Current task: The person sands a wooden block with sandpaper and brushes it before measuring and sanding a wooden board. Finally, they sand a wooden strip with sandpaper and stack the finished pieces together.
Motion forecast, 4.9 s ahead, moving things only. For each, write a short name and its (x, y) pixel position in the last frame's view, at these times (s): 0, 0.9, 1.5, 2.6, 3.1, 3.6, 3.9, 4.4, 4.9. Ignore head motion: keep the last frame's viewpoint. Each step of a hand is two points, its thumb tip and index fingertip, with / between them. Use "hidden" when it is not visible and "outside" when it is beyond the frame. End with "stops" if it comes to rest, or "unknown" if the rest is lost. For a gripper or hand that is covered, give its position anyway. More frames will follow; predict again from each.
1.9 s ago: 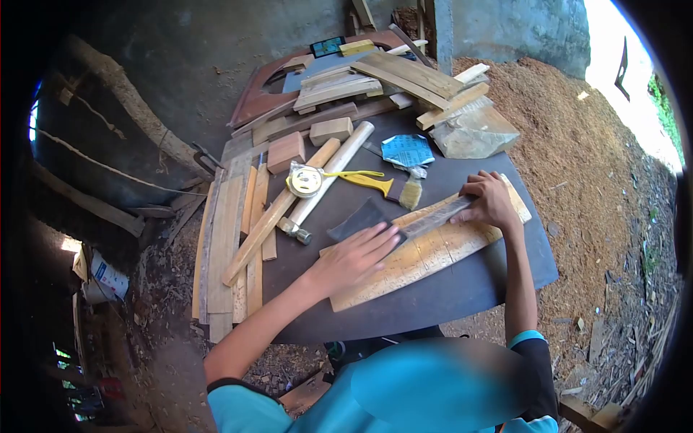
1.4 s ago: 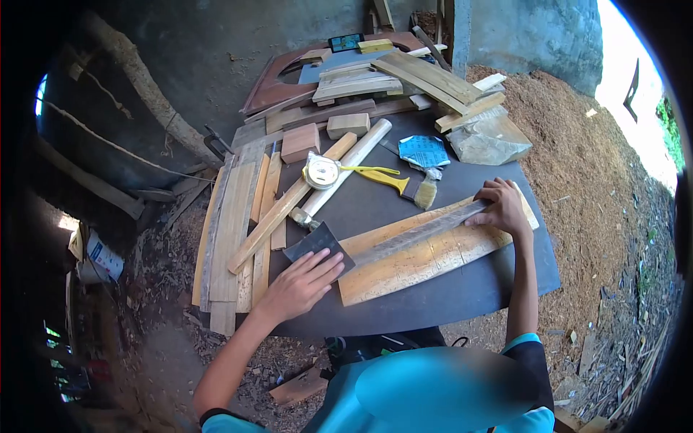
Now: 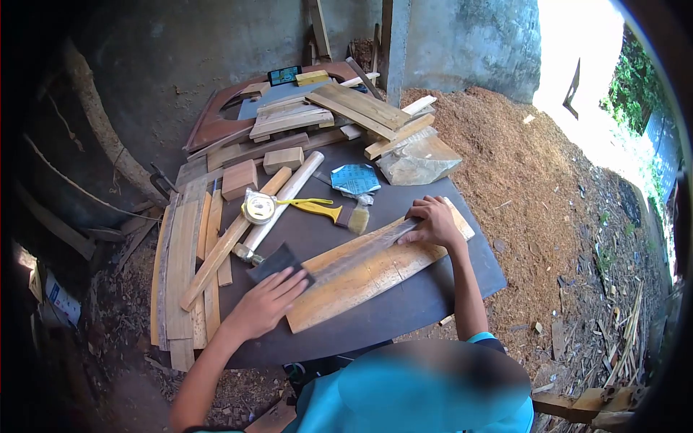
dark sandpaper sheet: (279, 268) (300, 255) (320, 243) (281, 274) (272, 281) (389, 206) (380, 213) (412, 200) (375, 235)
grey-brown wooden strip: (360, 253) (368, 247) (371, 246) (355, 261) (353, 263) (329, 258) (362, 246) (371, 239) (388, 225)
left hand: (297, 302)/(311, 277) (319, 293)/(333, 266) (335, 285)/(353, 259) (296, 308)/(307, 283) (284, 315)/(298, 292) (391, 248)/(405, 228) (350, 265)/(351, 232) (337, 270)/(329, 253) (338, 271)/(329, 256)
right hand: (401, 246)/(411, 220) (399, 245)/(410, 220) (400, 246)/(410, 220) (398, 252)/(409, 224) (398, 251)/(408, 222) (409, 235)/(398, 200) (392, 237)/(376, 221) (412, 227)/(402, 202) (405, 239)/(381, 222)

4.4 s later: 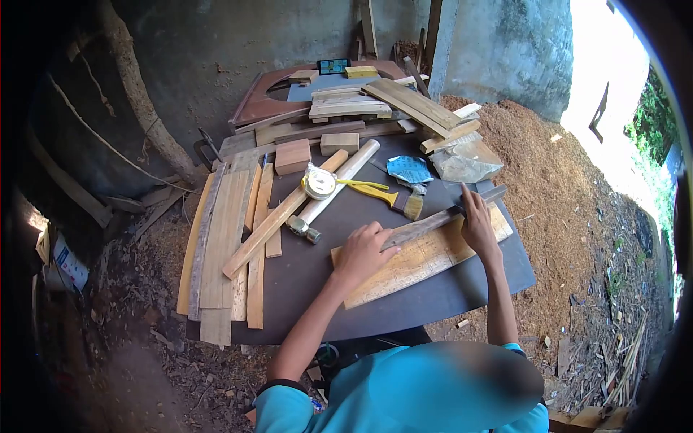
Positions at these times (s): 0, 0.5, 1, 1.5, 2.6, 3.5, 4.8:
dark sandpaper sheet: (459, 196) (422, 224) (495, 192) (411, 193) (413, 185) stops
grey-brown wooden strip: (431, 223) (447, 211) (416, 235) (393, 257) (368, 272) (361, 255) (382, 242)
yellow-handled paintbrush: (392, 199) (392, 199) (392, 199) (392, 199) (371, 184) (338, 213) (468, 160)
left hand: (395, 249)/(388, 233) (396, 250)/(389, 236) (378, 267)/(377, 244) (340, 293)/(332, 272) (314, 299)/(323, 280) (319, 289)/(309, 263) (319, 290)/(313, 271)
right hand: (464, 218)/(458, 194) (456, 229)/(439, 209) (509, 203)/(496, 179) (404, 182)/(395, 162) (379, 188)/(378, 181) (316, 252)/(308, 238) (451, 178)/(453, 176)

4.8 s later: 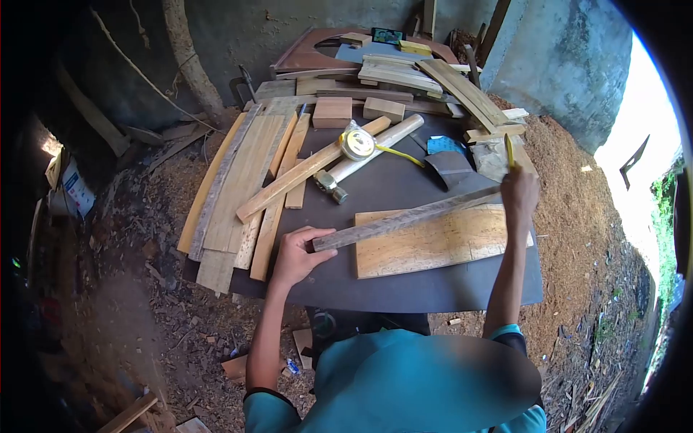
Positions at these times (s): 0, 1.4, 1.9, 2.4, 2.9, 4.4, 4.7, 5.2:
grey-brown wooden strip: (412, 218) (424, 224) (422, 226) (432, 225) (413, 230) (431, 245) (418, 231) (425, 228)
yellow-handled paintbrush: (511, 160) (529, 179) (521, 185) (358, 214) (507, 180) (408, 245) (551, 229) (427, 215)
left hand: (335, 253)/(333, 231) (332, 253)/(337, 242) (345, 248)/(345, 238) (316, 215)/(339, 240) (335, 234)/(343, 241) (334, 266)/(330, 254) (337, 270)/(330, 254) (336, 274)/(328, 259)
right hand: (491, 173)/(493, 172) (502, 178)/(505, 174) (499, 190)/(499, 192) (335, 228)/(341, 226) (494, 186)/(498, 191) (376, 248)/(388, 242) (531, 219)/(533, 222) (376, 224)/(384, 227)

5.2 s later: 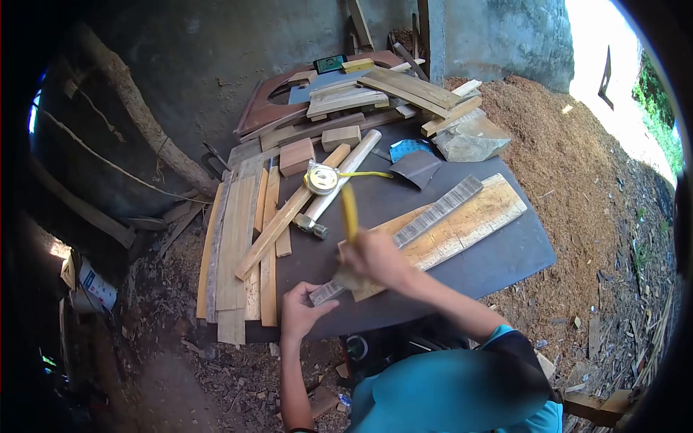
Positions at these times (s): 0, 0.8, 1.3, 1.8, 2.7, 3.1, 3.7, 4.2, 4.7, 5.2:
grey-brown wooden strip: (405, 235) (402, 237) (402, 235) (407, 251) (411, 250) (401, 242) (403, 241) (415, 228) (415, 228) (401, 240)
yellow-handled paintbrush: (351, 229) (314, 246) (493, 168) (518, 171) (506, 169) (497, 168) (463, 170) (371, 226) (374, 225) (465, 158)
left hand: (335, 302)/(324, 291) (329, 303)/(317, 294) (325, 289)/(328, 286) (324, 308)/(315, 296) (323, 296)/(321, 290) (340, 294)/(329, 278) (353, 289)/(344, 273) (341, 298)/(313, 264) (333, 303)/(326, 289) (341, 300)/(330, 287)
right hand: (350, 247)/(360, 247) (318, 266)/(330, 259) (478, 177)/(478, 175) (514, 160)/(511, 165) (506, 164)/(498, 170) (492, 168)/(491, 166) (461, 181)/(461, 178) (366, 238)/(371, 236) (381, 241)/(384, 237) (457, 157)/(462, 155)

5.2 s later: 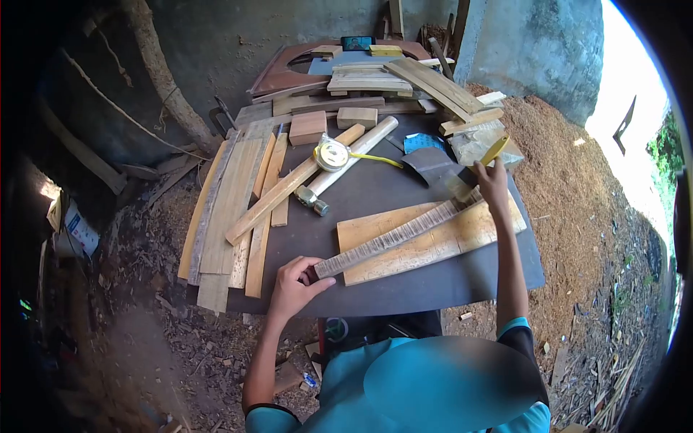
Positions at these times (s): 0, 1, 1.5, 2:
grey-brown wooden strip: (403, 233) (410, 235) (417, 228) (472, 199)
yellow-handled paintbrush: (480, 166) (440, 164) (440, 164) hidden
slatted wooden panel: (368, 79) (364, 65) outside (414, 82)
left hand: (331, 282)/(323, 267) (341, 275)/(322, 269) (339, 276)/(319, 268) (328, 281)/(311, 254)
right hand: (472, 163)/(476, 162) (378, 84)/(373, 76) (407, 17)/(403, 17) (495, 144)/(456, 140)

